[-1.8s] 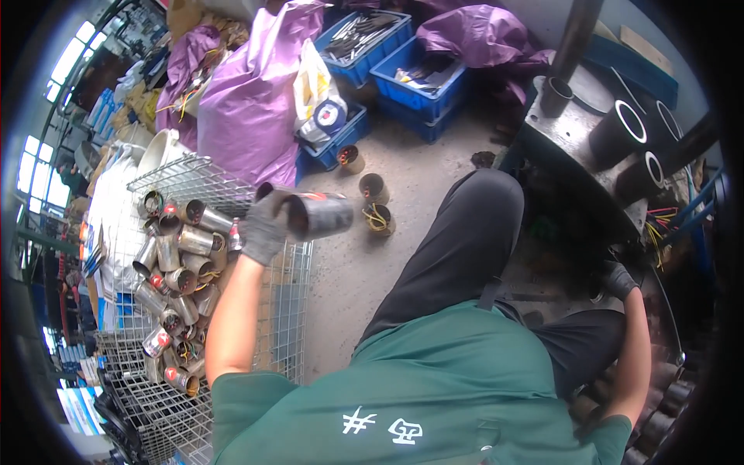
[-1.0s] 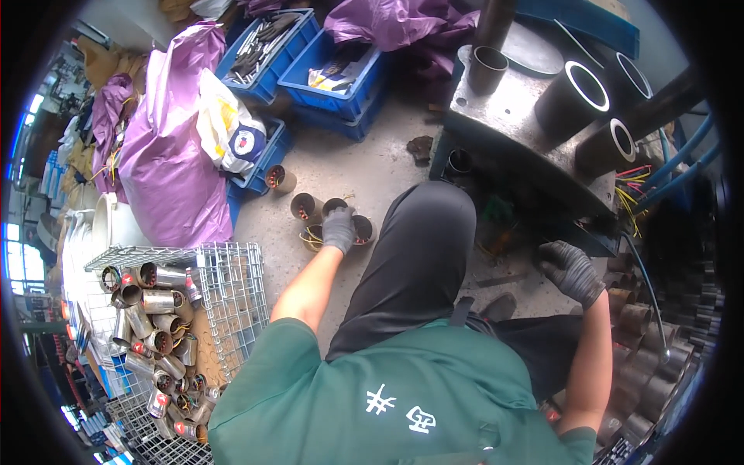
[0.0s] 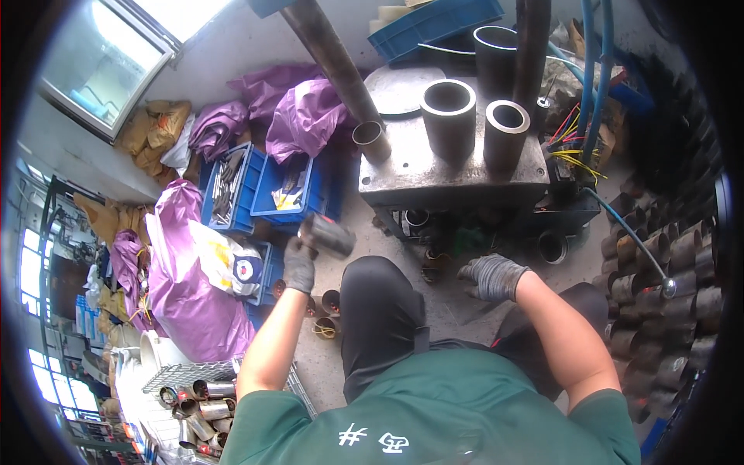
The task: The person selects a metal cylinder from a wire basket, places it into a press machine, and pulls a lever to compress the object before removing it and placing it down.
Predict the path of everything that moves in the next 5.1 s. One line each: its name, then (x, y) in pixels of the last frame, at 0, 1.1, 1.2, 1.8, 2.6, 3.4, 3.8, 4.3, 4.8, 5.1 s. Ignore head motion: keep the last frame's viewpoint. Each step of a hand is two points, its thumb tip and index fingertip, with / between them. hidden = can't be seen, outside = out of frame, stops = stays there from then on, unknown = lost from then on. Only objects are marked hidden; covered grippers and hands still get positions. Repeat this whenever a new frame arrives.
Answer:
shiny steel motor housing: (328, 236) (430, 71) (431, 72) (439, 71) (442, 78) stops
narrow thick-walled steel sleeve: (505, 137) (505, 137) (505, 137) (505, 137) (505, 137) (502, 153) (505, 57) (444, 16) (442, 14) (462, 23)
left hand: (312, 238)/(312, 242) (408, 44)/(402, 53) (411, 47)/(402, 56) (423, 75)/(404, 54) (461, 183)/(457, 177) (460, 173)/(454, 168) (467, 172)/(461, 167) (462, 169)/(455, 165) (472, 171)/(466, 168) (476, 172)/(471, 169)
right hand: (470, 292)/(463, 277) (444, 286)/(452, 273) (446, 285)/(452, 273) (453, 276)/(452, 266) (520, 190)/(538, 156) (495, 151)/(520, 125) (492, 77)/(543, 36) (433, 9)/outside outside (458, 28)/(467, 13)

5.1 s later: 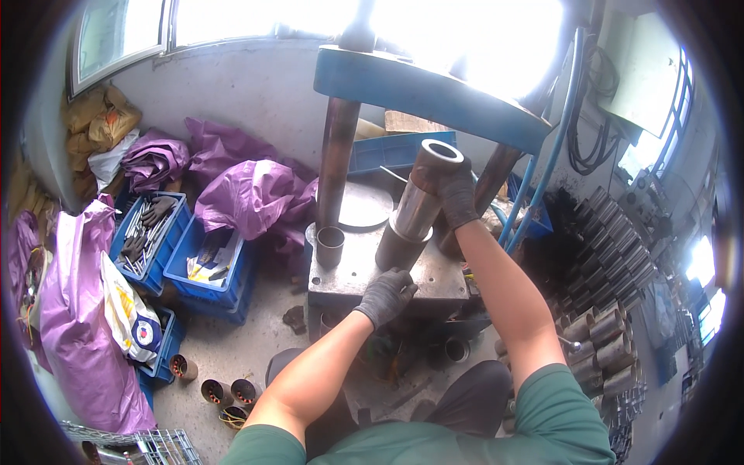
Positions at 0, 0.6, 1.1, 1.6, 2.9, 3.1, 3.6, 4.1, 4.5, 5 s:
short thin-walled steel tube: (330, 246) (325, 241) (350, 246) (426, 152) (411, 136) (417, 140) (413, 143) (419, 153) (418, 162) (418, 163)
press lever with ball knob: (568, 343) (521, 316) (534, 312) (545, 282) (519, 337) (520, 337) (518, 334) (519, 334) (519, 334) (550, 286)
left hand: (413, 287)/(407, 284) (339, 249)/(307, 229) (362, 253)/(343, 233) (438, 167)/(428, 143) (421, 163)/(401, 133) (429, 163)/(405, 139) (426, 164)/(397, 148) (433, 174)/(403, 157) (432, 183)/(403, 161) (433, 183)/(407, 161)
right hand: (428, 168)/(438, 157) (525, 309)/(529, 303) (555, 316)/(558, 307) (559, 240)/(562, 233) (514, 382)/(524, 386) (515, 381)/(524, 385) (517, 378)/(525, 383) (516, 380)/(525, 383) (517, 379)/(526, 382) (563, 238)/(568, 239)

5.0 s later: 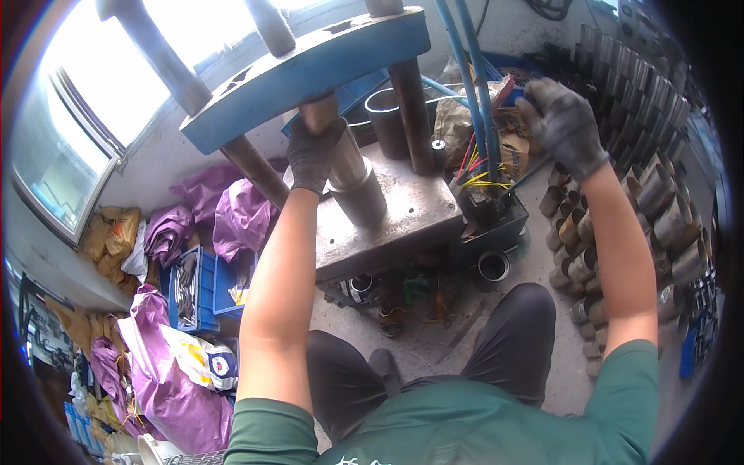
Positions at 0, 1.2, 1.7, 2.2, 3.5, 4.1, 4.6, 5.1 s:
shiny steel motor housing: (348, 162) (348, 162) (335, 153) (322, 133) (359, 249) (385, 254) (421, 267) (531, 257)
short thin-walled steel tube: (320, 114) (295, 232) hidden hidden (299, 233) stops
press lever with ball knob: (529, 174) (529, 169) (532, 207) (549, 222) stops
left hand: (347, 121)/(318, 116) (304, 227)/(286, 210) (349, 148)/(313, 132) (315, 124)/(311, 105) (396, 271)/(350, 229) (410, 286)/(372, 232) (418, 294)/(411, 247) (408, 313)/(410, 289)
right hand: (525, 100)/(535, 97) (527, 99)/(531, 91) (561, 201)/(558, 165) (559, 203)/(561, 175) (420, 239)/(408, 238) (419, 246)/(409, 245) (440, 265)/(428, 250) (546, 257)/(543, 259)

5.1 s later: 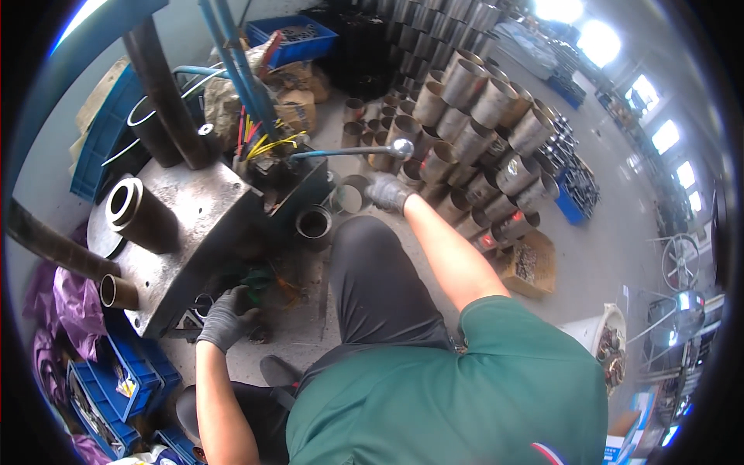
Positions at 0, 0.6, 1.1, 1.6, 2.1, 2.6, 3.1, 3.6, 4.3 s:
shiny steel motor housing: (351, 195) (443, 282) (480, 291) (482, 279) (494, 270) hidden hidden hidden hidden
wide thick-walled steel sleeve: (144, 217) (144, 217) (144, 217) (144, 217) (144, 217) (144, 217) (150, 218) (163, 215) (203, 206)
narrow thick-walled steel sleeve: (121, 200) (121, 200) (121, 200) (121, 200) (121, 200) (121, 200) (124, 198) (141, 182) hidden
left hand: (258, 312)/(247, 287) (260, 319)/(250, 300) (254, 327)/(250, 311) (247, 330)/(244, 319) (256, 325)/(247, 312) (149, 279)/(144, 274) (124, 275)/(103, 275) (125, 266)/(104, 260) (165, 239)/(152, 227)
right hand: (367, 189)/(366, 192) (443, 283)/(442, 284) (467, 282)/(460, 290) (496, 273)/(481, 280) (460, 275)/(460, 276) (361, 203)/(360, 198) (148, 229)/(120, 220) (136, 226)/(120, 197) (206, 215)/(193, 168)

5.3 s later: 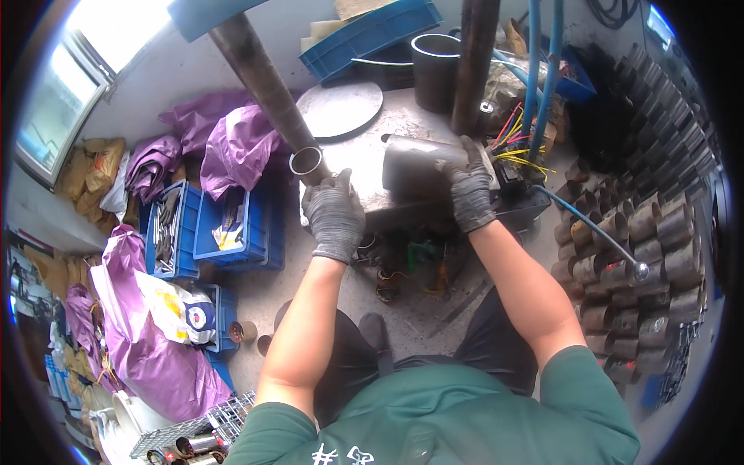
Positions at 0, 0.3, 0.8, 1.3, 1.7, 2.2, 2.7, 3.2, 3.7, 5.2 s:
wide thick-walled steel sleeve: (423, 166) (414, 169) (420, 158) (415, 165) (386, 138) (372, 127) stops
narrow thick-walled steel sleeve: hidden (460, 178) (469, 184) (489, 156) (482, 145) stops
copper-wound stator ring: hidden (333, 195) (349, 194) (349, 194) (345, 194) (341, 194) (348, 190) (356, 195) (360, 198) (441, 215)
left hand: (354, 193)/(349, 172) (389, 197)/(387, 169) (450, 195)/(452, 161) (457, 178)/(445, 164) (372, 134)/(355, 106) (334, 161)/(325, 150) (361, 198)/(349, 191) (327, 191)/(350, 178) (330, 192)/(356, 178) (419, 218)/(413, 192)
right hand: (441, 165)/(460, 135) (452, 166)/(456, 143) (495, 162)/(491, 165) (501, 153)/(514, 129) (476, 145)/(476, 123) (478, 158)/(477, 148) (438, 249)/(439, 238) (426, 256)/(431, 257) (422, 270)/(424, 248) (455, 216)/(444, 203)

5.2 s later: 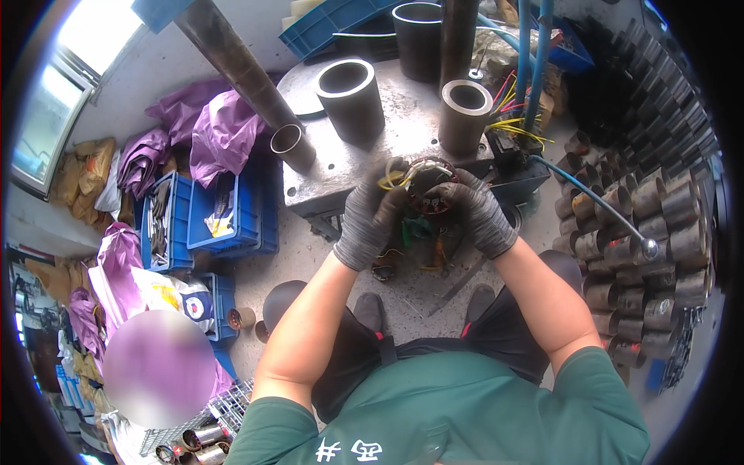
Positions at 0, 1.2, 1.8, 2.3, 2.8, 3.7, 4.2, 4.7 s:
copper-wound stator ring: (429, 187) (552, 329) (516, 430) (527, 429) hidden hidden hidden hidden
left hand: (405, 191)/(399, 164) (410, 226)/(414, 209) (391, 243)/(392, 235) (376, 239)/(377, 231) (366, 216)/(366, 203) (328, 388)/(322, 385) (316, 362)/(301, 355) (321, 345)/(304, 337)
right hand: (444, 188)/(432, 175) (551, 333)/(555, 337) (502, 416)/(503, 416) (521, 391)/(520, 391) (543, 355)/(543, 356) (549, 201)/(548, 202) (515, 213)/(517, 210) (531, 210)/(531, 206)

